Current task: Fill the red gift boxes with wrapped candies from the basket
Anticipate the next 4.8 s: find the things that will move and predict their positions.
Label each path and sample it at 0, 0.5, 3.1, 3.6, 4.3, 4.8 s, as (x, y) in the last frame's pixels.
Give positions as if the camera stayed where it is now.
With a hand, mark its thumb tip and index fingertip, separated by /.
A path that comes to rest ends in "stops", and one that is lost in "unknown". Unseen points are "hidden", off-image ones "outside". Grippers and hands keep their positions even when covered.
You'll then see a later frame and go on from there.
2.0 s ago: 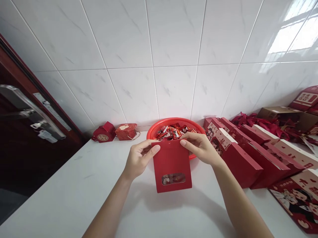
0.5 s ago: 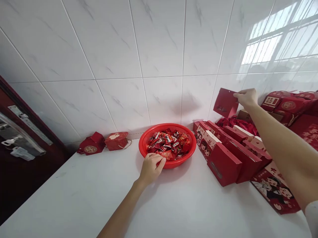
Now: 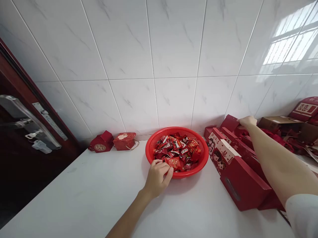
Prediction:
red floral gift box with white flap: hidden hidden hidden hidden (98, 203) (117, 175)
red floral gift box with white flap: hidden hidden hidden hidden (121, 174) (136, 179)
red hexagonal gift box with gold emblem: hidden hidden hidden hidden (86, 195) (111, 152)

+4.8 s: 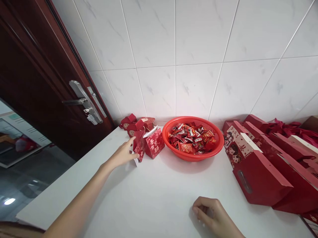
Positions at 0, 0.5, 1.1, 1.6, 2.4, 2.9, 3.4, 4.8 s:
red floral gift box with white flap: (139, 146) (127, 161) (171, 173) (172, 167) stops
handful of wrapped candies: hidden hidden hidden hidden hidden (203, 123) (199, 135) (198, 140)
left hand: (140, 153)/(137, 138) (130, 141)/(130, 139) (184, 160)/(185, 161) (186, 132)/(188, 137) (184, 149)/(185, 146) (186, 145)/(189, 142) (179, 153)/(190, 147) (180, 153)/(187, 143)
right hand: (193, 207)/(194, 218) (192, 199)/(192, 207) (183, 177)/(182, 170) (200, 129)/(200, 130) (193, 141)/(193, 139) (199, 127)/(201, 126) (197, 131)/(198, 131) (195, 133)/(196, 133)

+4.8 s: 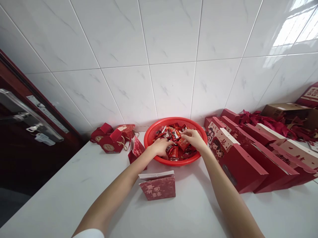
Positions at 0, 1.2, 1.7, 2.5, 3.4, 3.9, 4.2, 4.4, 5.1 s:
handful of wrapped candies: (183, 143) (183, 140) (179, 141) (191, 125) (194, 130) stops
left hand: (167, 159)/(173, 146) (172, 143)/(177, 136) (171, 137)/(174, 136) (181, 130)/(183, 132) unknown
right hand: (179, 135)/(180, 136) (181, 137)/(182, 136) (176, 142)/(178, 142) (187, 126)/(194, 129) (192, 125)/(197, 129) (192, 125)/(193, 126) (191, 126)/(194, 126) (192, 125)/(193, 126) (190, 127)/(192, 127)

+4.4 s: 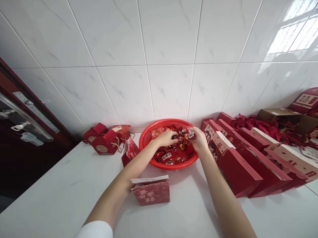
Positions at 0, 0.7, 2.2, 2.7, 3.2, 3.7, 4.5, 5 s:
left hand: (178, 140)/(178, 140) (174, 130)/(172, 138) (178, 135)/(181, 136) (177, 149)/(180, 148) (178, 152)/(178, 150) (178, 148)/(178, 147) (181, 136)/(183, 133) (171, 135)/(175, 134)
right hand: (189, 128)/(190, 129) (187, 130)/(189, 130) (185, 128)/(187, 130) (186, 131)/(190, 130) (183, 132)/(187, 132) (182, 133)/(186, 132) (184, 129)/(186, 131) (187, 131)/(190, 130)

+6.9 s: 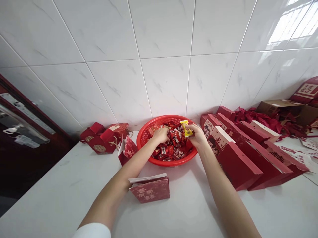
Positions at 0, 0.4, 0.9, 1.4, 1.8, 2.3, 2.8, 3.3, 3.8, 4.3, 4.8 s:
handful of wrapped candies: (187, 130) (186, 129) (185, 130) (185, 130) (185, 130) (176, 136) (170, 138) (174, 140) (177, 142) (181, 140) (179, 143)
left hand: (168, 140)/(169, 135) (171, 125)/(171, 124) (168, 124)/(170, 125) (168, 129)/(171, 132) (170, 130)/(172, 133) (163, 126)/(162, 128) (165, 137)/(166, 135) (164, 142)/(168, 138) (165, 149)/(169, 152) (164, 151)/(164, 139) (159, 150)/(158, 148)
right hand: (185, 126)/(189, 126) (185, 126)/(188, 126) (183, 127)/(186, 127) (183, 127)/(185, 126) (183, 127)/(185, 126) (172, 134)/(173, 129) (164, 139)/(171, 127) (166, 138)/(170, 130) (171, 143)/(170, 134) (176, 136)/(179, 126) (174, 141)/(175, 128)

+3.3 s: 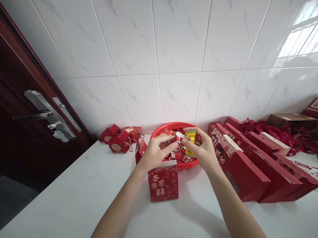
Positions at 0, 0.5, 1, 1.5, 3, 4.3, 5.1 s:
red floral gift box with white flap: (163, 182) (163, 182) (163, 182) (163, 182) (176, 179) stops
handful of wrapped candies: (187, 141) (189, 144) (193, 142) (191, 144) (192, 150) (173, 161) (175, 159)
left hand: (179, 143)/(181, 140) (179, 149)/(182, 152) (178, 150)/(177, 141) (174, 148)/(173, 147) (173, 172)/(177, 160) (173, 176)/(171, 170) (173, 176)/(175, 168)
right hand: (181, 139)/(183, 133) (185, 144)/(184, 136) (189, 138)/(191, 130) (188, 142)/(188, 132) (189, 153)/(184, 146) (168, 169)/(172, 164) (174, 160)/(176, 160)

